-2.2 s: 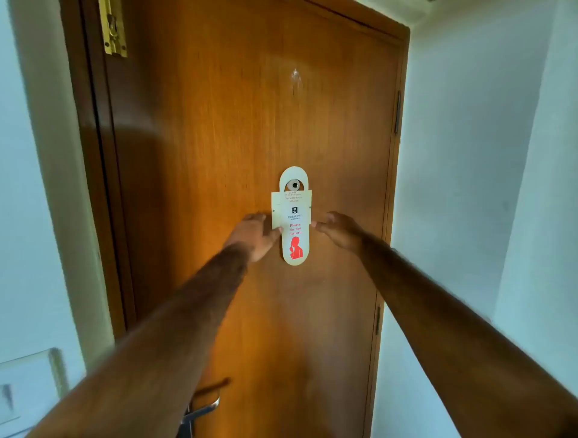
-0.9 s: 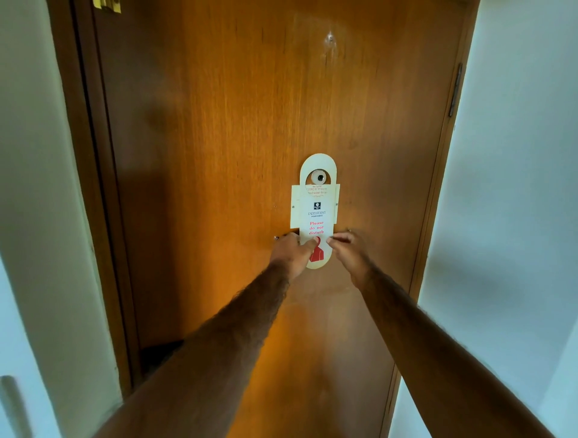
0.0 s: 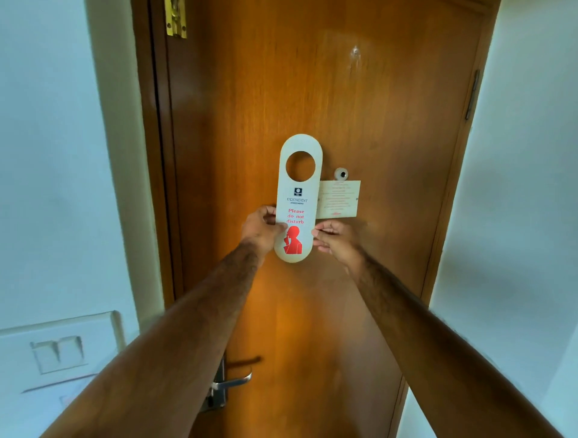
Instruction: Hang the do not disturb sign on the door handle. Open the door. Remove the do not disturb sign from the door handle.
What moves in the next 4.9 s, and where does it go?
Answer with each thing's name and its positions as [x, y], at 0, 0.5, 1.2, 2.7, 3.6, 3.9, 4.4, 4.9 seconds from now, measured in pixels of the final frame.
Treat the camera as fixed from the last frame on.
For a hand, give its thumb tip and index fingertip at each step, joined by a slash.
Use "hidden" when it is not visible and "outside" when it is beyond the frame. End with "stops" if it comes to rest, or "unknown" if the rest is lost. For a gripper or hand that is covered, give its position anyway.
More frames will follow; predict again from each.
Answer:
white do not disturb sign: [297, 200] [226, 239] [214, 256] [218, 297] [206, 411] outside outside outside
brown wooden door with peephole: [312, 294] [312, 294] [312, 294] [317, 308] [340, 384] [374, 395] [363, 402] [404, 422]
silver lever door handle: [233, 382] [233, 382] [224, 380] outside outside stops
left hand: [290, 222]/[281, 212] [217, 264]/[209, 253] [205, 281]/[199, 273] [206, 327]/[202, 314] [203, 433]/[215, 418] outside outside outside
right hand: [313, 233]/[315, 230] [250, 313]/[257, 305] [206, 386]/[224, 381] outside outside outside outside outside

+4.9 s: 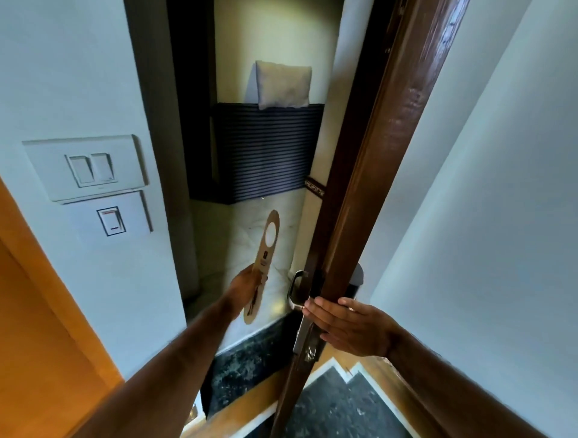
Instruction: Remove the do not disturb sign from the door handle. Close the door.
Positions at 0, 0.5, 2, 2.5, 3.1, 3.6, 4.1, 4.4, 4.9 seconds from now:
white do not disturb sign: [262, 267] [291, 292] [297, 340] hidden hidden hidden hidden hidden hidden
brown wooden door with peephole: [348, 208] [356, 212] [360, 212] [324, 196] [296, 182] [286, 167] [277, 159] [270, 153] [272, 151]
silver lever door handle: [298, 302] [298, 302] [298, 302] [298, 302] [298, 302] [248, 241] [230, 229] [220, 222] [211, 224]
left hand: [260, 270]/[268, 276] [275, 305]/[287, 296] [349, 211]/[347, 162] [346, 197]/[358, 145] [254, 162]/[247, 116] [240, 152]/[241, 111] [235, 139]/[216, 105] [224, 135]/[207, 104] [215, 134]/[199, 105]
right hand: [322, 325]/[309, 302] [336, 328]/[321, 306] [324, 328]/[310, 302] [287, 319]/[274, 291] [283, 302]/[277, 276] [250, 283]/[255, 267] [228, 271]/[235, 253] [221, 252]/[225, 239] [217, 241]/[215, 225]

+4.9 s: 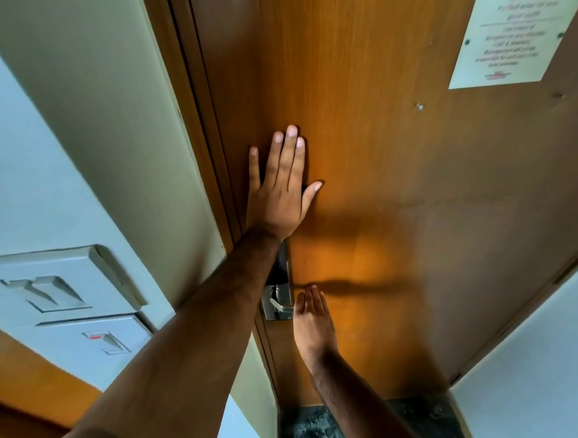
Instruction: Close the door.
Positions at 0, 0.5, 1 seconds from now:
left hand: [316, 178]/[293, 137] [316, 180]/[294, 137] [335, 198]/[296, 139]
right hand: [303, 318]/[307, 292] [318, 311]/[304, 278] [350, 225]/[367, 170]

